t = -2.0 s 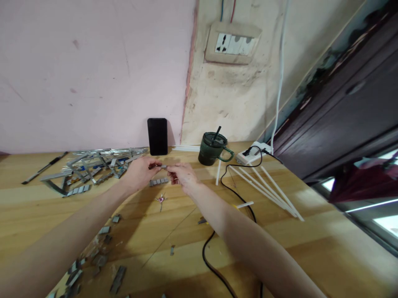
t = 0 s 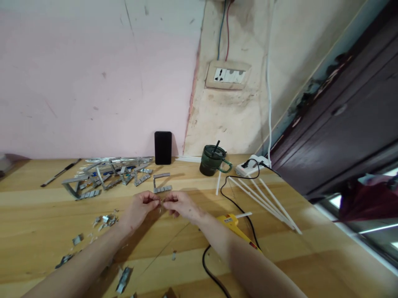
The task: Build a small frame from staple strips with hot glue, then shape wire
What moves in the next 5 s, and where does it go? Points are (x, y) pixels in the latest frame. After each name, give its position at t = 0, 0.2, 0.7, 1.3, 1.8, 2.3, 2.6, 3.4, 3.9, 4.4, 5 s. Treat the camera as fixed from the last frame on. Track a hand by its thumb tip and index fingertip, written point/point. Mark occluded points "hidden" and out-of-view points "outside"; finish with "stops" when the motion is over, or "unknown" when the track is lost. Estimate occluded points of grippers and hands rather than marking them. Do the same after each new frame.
left hand: (162, 200)/(163, 199) (161, 196)/(162, 192) (161, 195)/(161, 191) (162, 198)/(162, 197) (160, 203)/(159, 200) (136, 231)/(130, 238) (115, 261)/(114, 279) (105, 278)/(115, 242) (77, 287)/(90, 260) (88, 295)/(99, 269) outside/(119, 295)
right hand: (161, 205)/(161, 202) (159, 207)/(159, 205) (165, 185)/(165, 181) (166, 182)/(167, 179) (258, 168)/(253, 154) (287, 288)/outside (234, 268)/(241, 294) (151, 288)/outside outside outside outside

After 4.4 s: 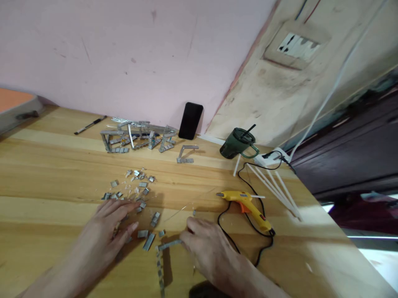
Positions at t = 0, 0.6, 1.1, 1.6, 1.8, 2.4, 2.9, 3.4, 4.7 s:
large staple-strip frame with dark blue ornament: (168, 248) (162, 245) (169, 243) (168, 243) (168, 243) (174, 240) stops
left hand: (137, 221)/(141, 206) (153, 232)/(158, 226) (160, 231)/(162, 228) (157, 230)/(159, 228) (161, 234)/(164, 235) (166, 233)/(168, 237) (174, 238)/(174, 237) (178, 238)/(175, 239) (173, 239)/(173, 241)
right hand: (189, 242)/(186, 249) (178, 236)/(177, 239) (199, 226)/(200, 233) (193, 230)/(196, 238) (194, 225)/(195, 234) (195, 241)/(201, 248) (193, 246)/(198, 252) (191, 236)/(193, 245) (185, 242)/(186, 247)

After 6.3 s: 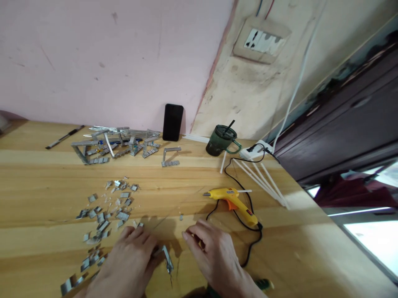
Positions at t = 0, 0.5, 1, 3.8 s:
large staple-strip frame with dark blue ornament: (162, 253) (154, 273) (141, 249) hidden
left hand: (158, 250)/(157, 256) (133, 277)/(145, 273) (134, 235)/(135, 235) unknown

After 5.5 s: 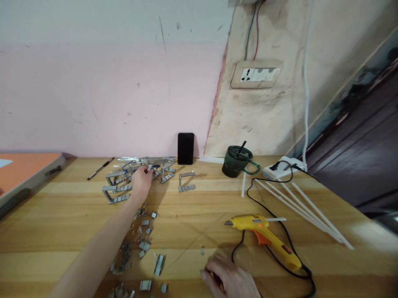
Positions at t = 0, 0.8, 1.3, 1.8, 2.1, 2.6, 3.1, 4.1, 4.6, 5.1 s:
large staple-strip frame with teal ornament: hidden (153, 240) outside outside outside outside outside outside outside outside
right hand: (209, 269)/(208, 281) (212, 266)/(206, 260) outside outside outside outside outside outside outside outside

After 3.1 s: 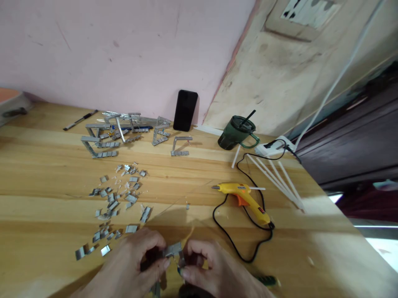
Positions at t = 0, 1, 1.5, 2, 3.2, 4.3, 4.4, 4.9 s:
large staple-strip frame with teal ornament: (169, 258) (177, 266) (178, 266) (181, 251) (179, 245) stops
left hand: (161, 256)/(161, 261) (160, 271)/(164, 272) (158, 268)/(165, 270) (168, 254)/(172, 255) (167, 239)/(169, 246) (168, 240)/(175, 244) (167, 239)/(175, 244) (169, 239)/(172, 249)
right hand: (185, 274)/(181, 272) (182, 271)/(175, 264) (182, 270)/(176, 267) (182, 253)/(178, 250) (185, 244)/(179, 239) (185, 242)/(179, 249) stops

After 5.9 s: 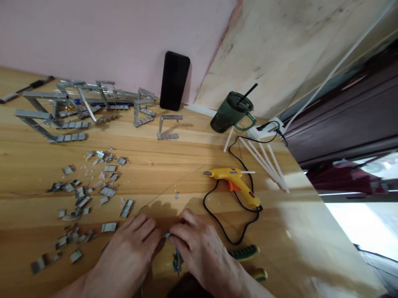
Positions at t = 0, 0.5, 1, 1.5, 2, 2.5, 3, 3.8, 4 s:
large staple-strip frame with teal ornament: (169, 239) (168, 239) (169, 239) (171, 238) (172, 240) (171, 237) (168, 238) (163, 245) (162, 249)
left hand: (161, 234)/(160, 241) (160, 235)/(162, 242) (155, 239)/(160, 236) (155, 236)/(162, 238) (160, 236)/(163, 237) (158, 236)/(164, 237) (158, 234)/(162, 237) (151, 243)/(162, 240) (149, 250)/(158, 248)
right hand: (175, 235)/(171, 243) (176, 234)/(176, 248) (182, 228)/(176, 227) (216, 235)/(209, 238) (210, 240)/(203, 238) (194, 239)/(189, 233) (178, 234)/(174, 236) (173, 241)/(166, 238) (172, 249)/(165, 245)

